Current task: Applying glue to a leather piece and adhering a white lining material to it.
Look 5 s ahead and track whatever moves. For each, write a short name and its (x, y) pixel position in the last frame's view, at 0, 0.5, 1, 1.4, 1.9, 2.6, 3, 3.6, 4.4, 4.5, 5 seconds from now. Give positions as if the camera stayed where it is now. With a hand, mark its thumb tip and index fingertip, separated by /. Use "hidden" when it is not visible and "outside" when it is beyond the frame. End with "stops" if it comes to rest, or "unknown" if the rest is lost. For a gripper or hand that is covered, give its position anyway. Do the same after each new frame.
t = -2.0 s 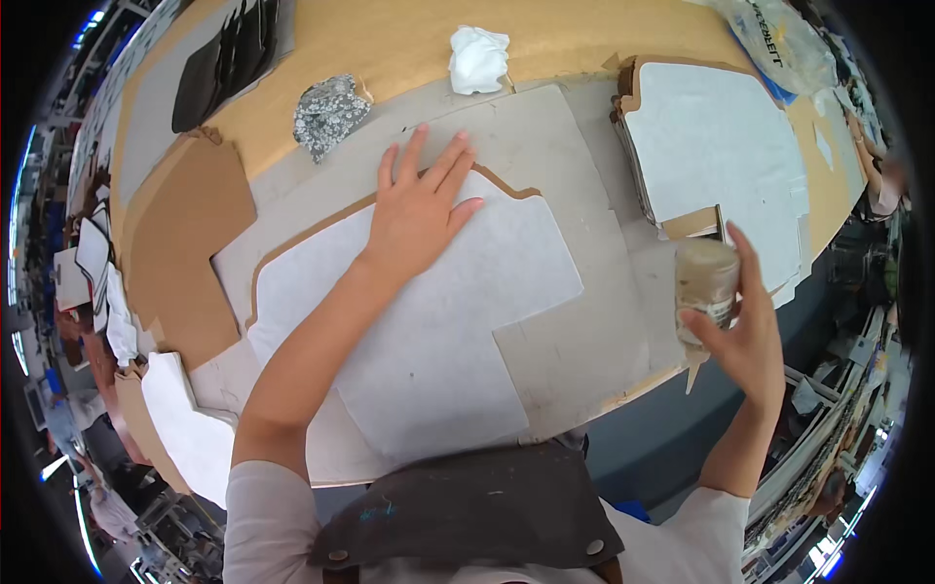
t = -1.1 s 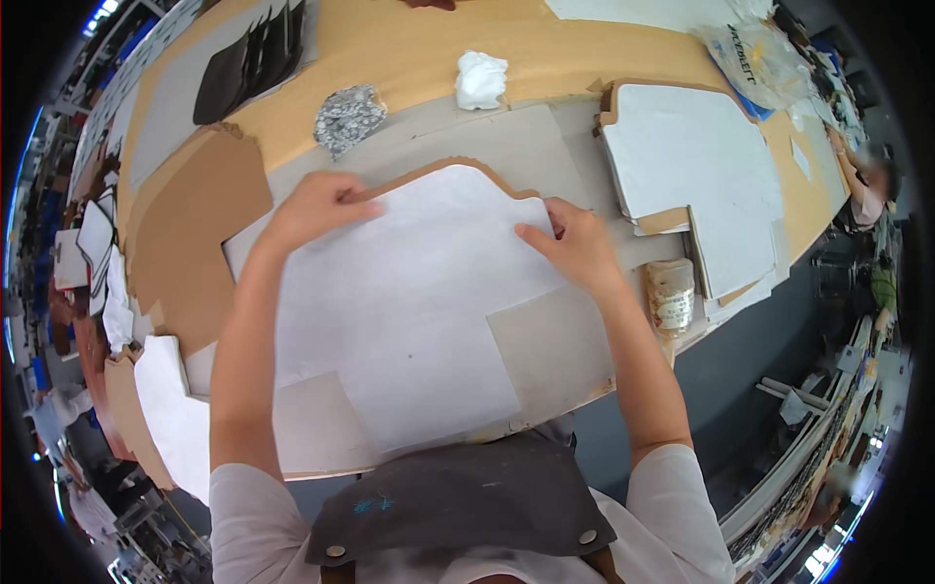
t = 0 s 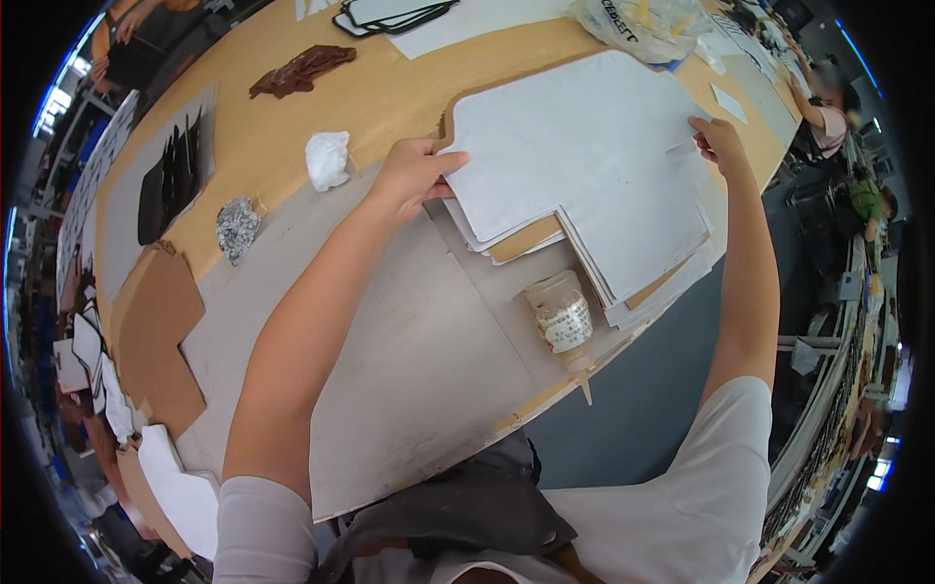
clear glue bottle with nozzle: (561, 314) (561, 314) (561, 314) hidden hidden (595, 283) (605, 269) (554, 280) (342, 269) (275, 284) (209, 304)
leather piece with white lining attached: (584, 153) (615, 142) (589, 148) stops
speckled silver-grey lump: (238, 228) (238, 228) (238, 228) (243, 226) (280, 160) stops
brown T-shaped leather piece: (153, 336) (153, 336) (159, 352) (162, 357) (153, 365) (301, 368) (317, 366) (334, 360) stops
left hand: (468, 151)/(458, 153) (259, 294)/(257, 293) (225, 400)/(210, 386) (196, 396)/(205, 397) (193, 390)/(185, 383) (402, 447)/(402, 425) (378, 420)/(364, 405) (244, 335)/(227, 325) (222, 369)/(209, 356) (260, 405)/(240, 384) (216, 414)/(195, 393)
right hand: (687, 115)/(695, 130) (697, 145)/(700, 143) (447, 198)/(439, 188) (274, 205)/(251, 187) (336, 149)/(315, 125) (583, 302)/(608, 259) (596, 289)/(620, 242) (569, 293)/(560, 257) (349, 277)/(347, 225) (277, 293)/(280, 241) (215, 312)/(217, 273)

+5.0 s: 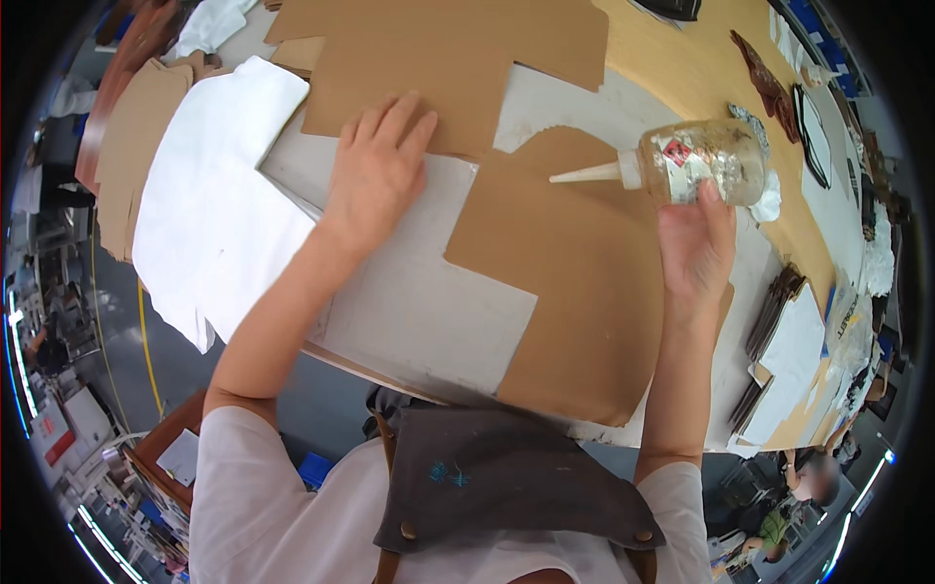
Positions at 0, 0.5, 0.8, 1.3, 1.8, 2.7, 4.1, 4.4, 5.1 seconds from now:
clear glue bottle with nozzle: (698, 164) (701, 184) (703, 189) (704, 193) (680, 155) (594, 116) (646, 121) (662, 121) (722, 169)
brown T-shaped leather piece: (431, 44) (434, 44) (439, 46) (419, 30) (509, 25) stops
left hand: (410, 155)/(428, 111) (342, 29)/(320, 19) (313, 17)/(286, 4) outside (468, 201)/(479, 158) unknown
right hand: (706, 187)/(709, 150) (705, 206)/(710, 168) (706, 212)/(705, 175) (707, 217)/(709, 180) (692, 158)/(682, 129) (553, 133)/(606, 91) (613, 135)/(667, 93) (626, 133)/(672, 96) (699, 170)/(730, 149)

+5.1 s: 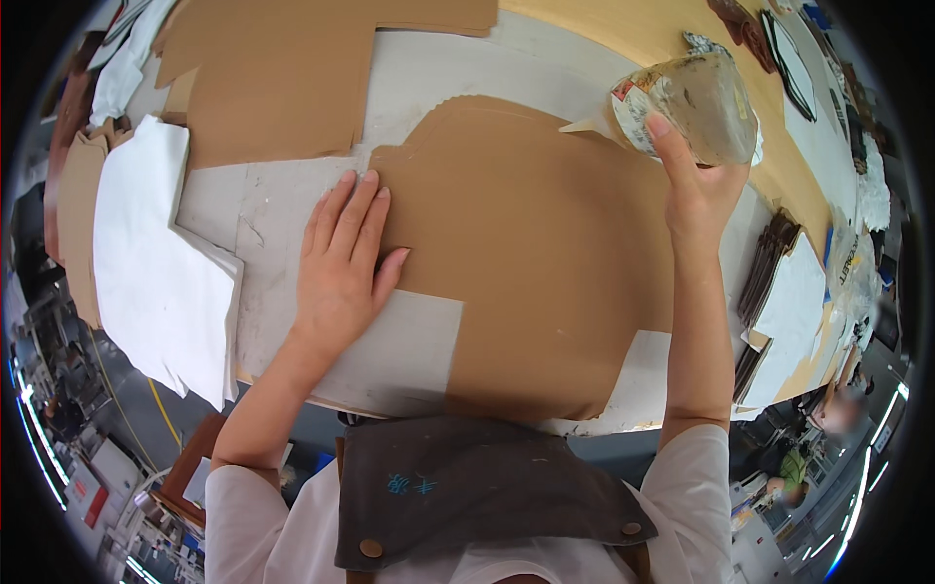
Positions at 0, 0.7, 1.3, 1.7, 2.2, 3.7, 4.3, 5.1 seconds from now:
clear glue bottle with nozzle: (679, 109) (753, 184) (771, 213) (771, 237) (767, 268) (745, 355) (728, 347) (711, 326)
left hand: (387, 251)/(384, 191) (369, 242)/(370, 187) unknown
right hand: (646, 115)/(688, 83) (732, 182)/(768, 166) (760, 208)/(777, 198) (763, 233)/(782, 222) (759, 266)/(779, 252) (742, 354)/(756, 340) (730, 350)/(739, 330) (716, 330)/(725, 302)

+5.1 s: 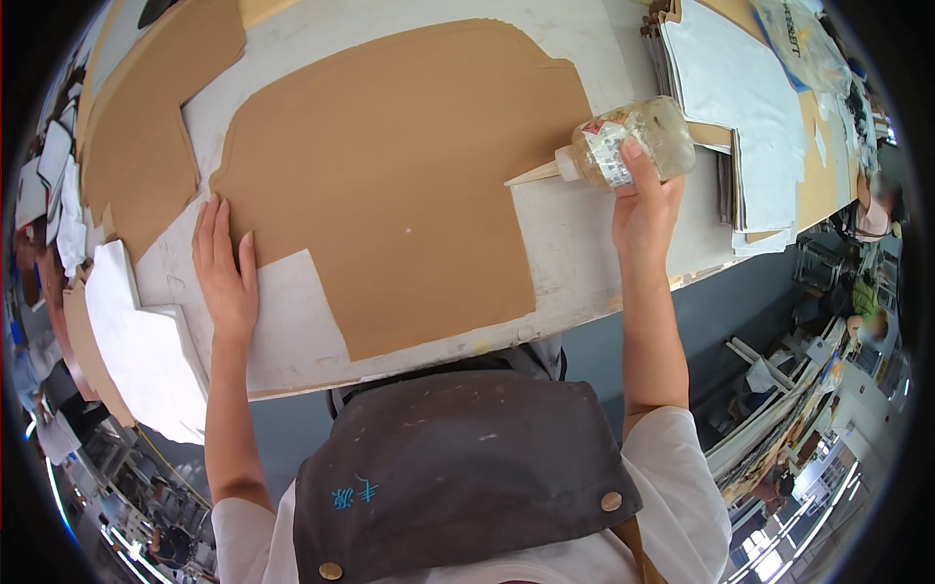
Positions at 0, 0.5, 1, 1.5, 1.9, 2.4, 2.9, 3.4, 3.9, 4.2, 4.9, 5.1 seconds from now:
clear glue bottle with nozzle: (628, 145) (630, 165) (633, 216) (515, 62) (265, 79) (252, 106) (244, 165) (247, 192) (299, 173) (332, 157) (385, 193) (396, 222)
right hand: (628, 142)/(635, 112) (628, 161)/(634, 129) (629, 219)/(635, 179) (527, 54)/(499, 31) (246, 87)/(265, 52) (235, 113)/(249, 78) (233, 190)/(242, 138) (245, 242)/(243, 143) (290, 223)/(296, 117) (318, 203)/(337, 99) (374, 211)/(383, 161) (390, 250)/(392, 186)

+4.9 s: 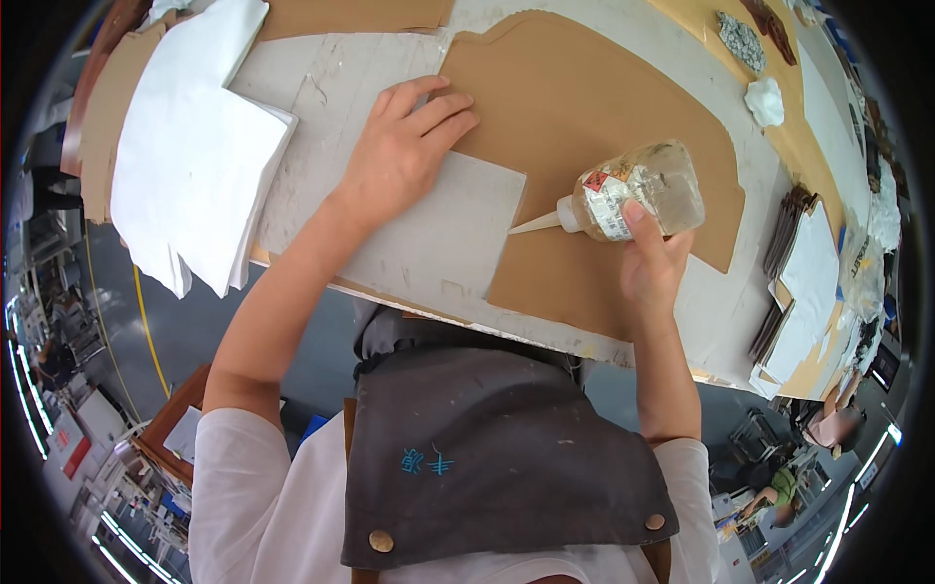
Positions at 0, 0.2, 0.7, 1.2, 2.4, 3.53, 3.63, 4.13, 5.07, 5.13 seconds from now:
clear glue bottle with nozzle: (636, 194) (621, 228) (589, 303) (632, 325) (719, 360) (735, 269) (730, 259) (772, 296) (683, 188) (683, 188)
white T-shaped lining sheet: (187, 134) (187, 134) (187, 134) (187, 134) (187, 134) (187, 134) (187, 134) (187, 134) (183, 153) (168, 163)
left hand: (433, 135)/(466, 117) (435, 129)/(468, 114) (438, 125)/(471, 108) (428, 124)/(470, 104) (405, 114)/(448, 96) (409, 125)/(453, 106) (408, 126)/(453, 106) (413, 129)/(457, 108) (255, 152)/(257, 158) (251, 148)/(257, 156)
right hand: (629, 202)/(640, 169) (613, 237)/(628, 190) (559, 309)/(627, 223) (592, 329)/(667, 250) (680, 359)/(733, 318) (725, 266)/(735, 234) (717, 254)/(728, 223) (782, 299)/(770, 271) (326, 196)/(298, 154) (300, 208)/(270, 169)

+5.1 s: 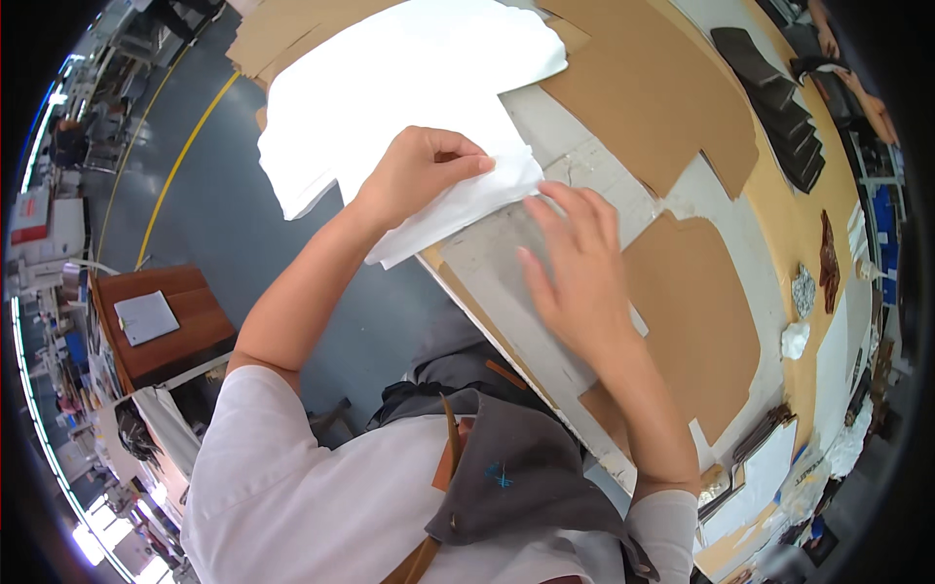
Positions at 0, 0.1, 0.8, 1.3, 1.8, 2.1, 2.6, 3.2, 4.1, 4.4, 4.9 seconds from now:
white T-shaped lining sheet: (409, 102) (401, 100) (392, 102) (394, 92) (401, 96) (394, 93) (389, 81) (376, 26) (395, 111) (400, 114) (419, 119)
left hand: (477, 164)/(468, 167) (477, 159)/(469, 166) (457, 113)/(464, 109) (370, 112)/(363, 112) (365, 72)/(353, 64) (386, 150)/(376, 135) (370, 154)/(368, 125) (278, 76)/(276, 63) (300, 225)/(272, 191) (255, 210)/(277, 194) (282, 207)/(291, 183)
right hand: (529, 253)/(536, 208) (499, 244)/(502, 197) (486, 212)/(478, 172) (484, 74)/(495, 72) (475, 50)/(471, 30) (488, 53)/(482, 22) (481, 95)/(452, 76) outside (596, 130)/(602, 101) (609, 89)/(597, 76) (584, 107)/(573, 89)

